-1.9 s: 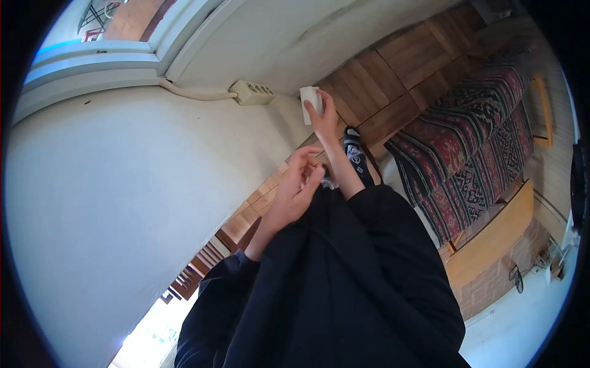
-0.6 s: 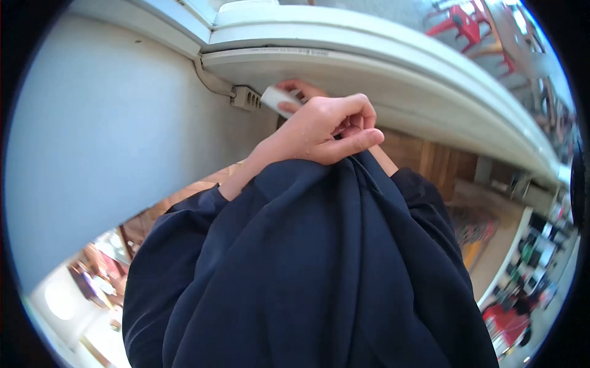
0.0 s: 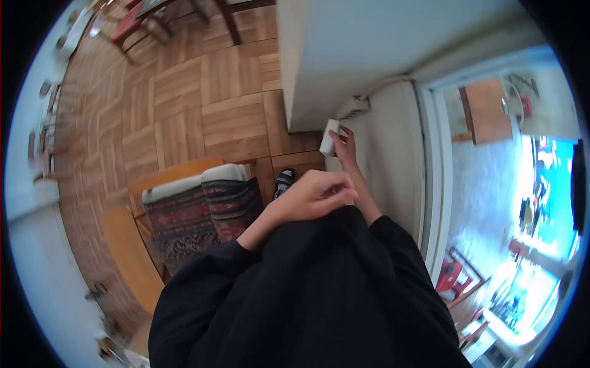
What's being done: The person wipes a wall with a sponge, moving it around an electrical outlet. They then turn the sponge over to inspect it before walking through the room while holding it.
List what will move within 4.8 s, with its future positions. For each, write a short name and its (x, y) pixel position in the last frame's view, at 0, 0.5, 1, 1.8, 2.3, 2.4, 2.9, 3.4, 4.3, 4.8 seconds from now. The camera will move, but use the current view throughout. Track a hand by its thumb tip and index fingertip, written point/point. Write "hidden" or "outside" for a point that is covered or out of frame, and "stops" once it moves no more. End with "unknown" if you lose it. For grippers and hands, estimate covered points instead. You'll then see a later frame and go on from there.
white sponge: (330, 138) (320, 147) (337, 156) (337, 159) (347, 165) (348, 167) (339, 168) (334, 173) (343, 153) (333, 144)
left hand: (353, 194)/(347, 195) (260, 234)/(254, 235) (261, 257)/(246, 250) (256, 251)/(243, 244) (256, 248)/(243, 242) (256, 248)/(243, 242) (255, 246)/(243, 241) (255, 245)/(241, 240) (321, 147)/(315, 141) (308, 150)/(302, 144)
right hand: (330, 131)/(342, 126) (320, 141)/(328, 135) (337, 151)/(345, 144) (337, 156)/(344, 148) (346, 163)/(352, 154) (347, 166)/(353, 156) (337, 166)/(344, 157) (333, 171)/(339, 162) (348, 151)/(348, 146) (329, 142)/(340, 141)

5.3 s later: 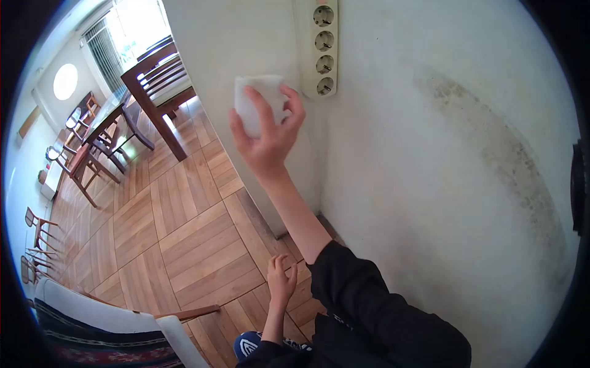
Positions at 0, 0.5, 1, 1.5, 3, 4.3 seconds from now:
white sponge: (260, 104) (260, 116) (294, 142) (303, 131) (312, 118) (312, 131)
left hand: (294, 266)/(286, 257) (302, 266)/(296, 260) (298, 269)/(292, 263) (303, 270)/(298, 262) (312, 268)/(304, 261) (309, 273)/(304, 266)
right hand: (237, 113)/(252, 91) (239, 123)/(252, 103) (286, 142)/(295, 129) (295, 130)/(306, 121) (309, 114)/(322, 111) (307, 129)/(321, 124)

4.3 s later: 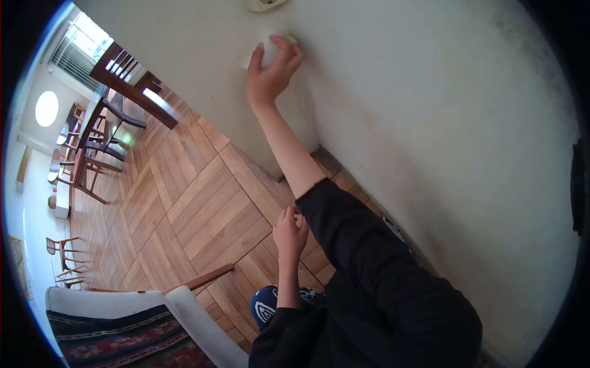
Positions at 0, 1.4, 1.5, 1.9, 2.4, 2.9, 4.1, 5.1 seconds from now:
white sponge: (269, 52) (283, 76) (289, 90) (300, 122) (306, 134) (297, 109) (274, 20) (278, 54)
left hand: (305, 216)/(299, 209) (278, 215)/(270, 199) (296, 226)/(289, 212) (277, 214)/(272, 209) (274, 211)/(270, 207) (272, 211)/(268, 208) (266, 212)/(263, 210) (273, 211)/(269, 209)
right hand: (263, 51)/(278, 42) (279, 73)/(289, 66) (288, 90)/(297, 84) (299, 122)/(308, 118) (305, 133)/(311, 130) (296, 106)/(305, 102) (279, 12)/(300, 7) (298, 56)/(292, 34)

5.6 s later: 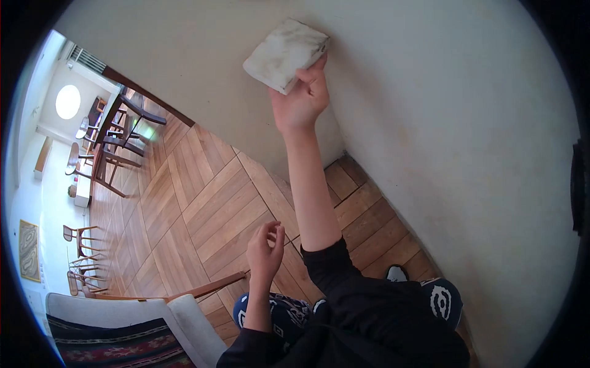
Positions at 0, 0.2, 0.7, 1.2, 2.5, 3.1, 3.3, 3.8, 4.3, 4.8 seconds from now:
white sponge: (286, 55) (281, 84) (235, 140) (164, 133) hidden hidden hidden outside (180, 33) (182, 11)
left hand: (282, 229)/(277, 224) (268, 178)/(243, 159) (250, 153)/(204, 151) (200, 127)/(142, 133) unknown
right hand: (307, 64)/(310, 32) (299, 91)/(301, 59) (249, 145)/(264, 117) (263, 131)/(245, 119) (344, 100)/(315, 77) (364, 96)/(335, 79) unknown

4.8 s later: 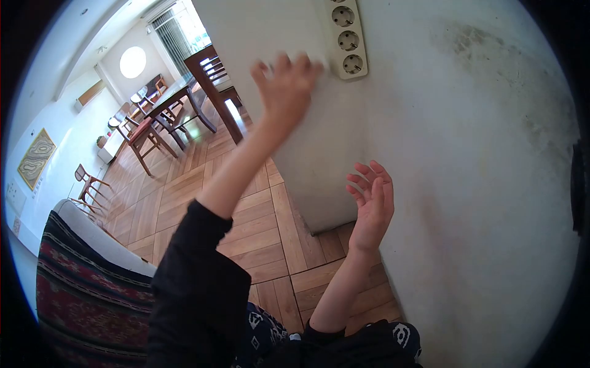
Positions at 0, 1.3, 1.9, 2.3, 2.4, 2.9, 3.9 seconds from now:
white sponge: (295, 70) (259, 37) (261, 68) (297, 140) (296, 100) (341, 110) (345, 109)
left hand: (302, 78)/(314, 66) (269, 48)/(271, 26) (270, 82)/(271, 62) (300, 139)/(303, 124) (301, 109)/(301, 90) (344, 117)/(348, 100) (350, 116)/(354, 103)
right hand: (383, 177)/(372, 163) (383, 180)/(371, 166) (386, 184)/(374, 170) (388, 184)/(374, 171) (389, 185)/(376, 172) (396, 186)/(385, 172) (385, 188)/(376, 175)

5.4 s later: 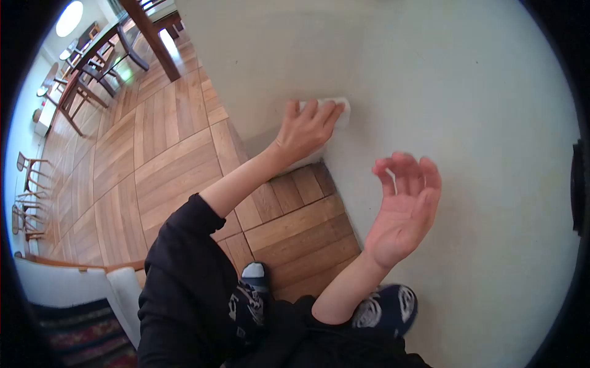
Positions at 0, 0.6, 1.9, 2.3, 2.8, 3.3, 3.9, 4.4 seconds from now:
white sponge: (324, 112) (361, 90) (336, 133) (351, 137) (350, 118) (329, 164) (332, 168) (330, 160)
left hand: (329, 122)/(338, 104) (368, 98)/(351, 80) (340, 138)/(327, 122) (350, 149)/(350, 124) (355, 120)/(339, 108) (330, 158)/(326, 156) (332, 165)/(326, 165) (329, 155)/(326, 156)
right hand: (428, 191)/(419, 154) (375, 203)/(373, 186) (360, 204)/(358, 191) (362, 200)/(360, 187) (356, 198)/(355, 187) (356, 199)/(355, 189) (361, 203)/(360, 194) (367, 206)/(366, 197)

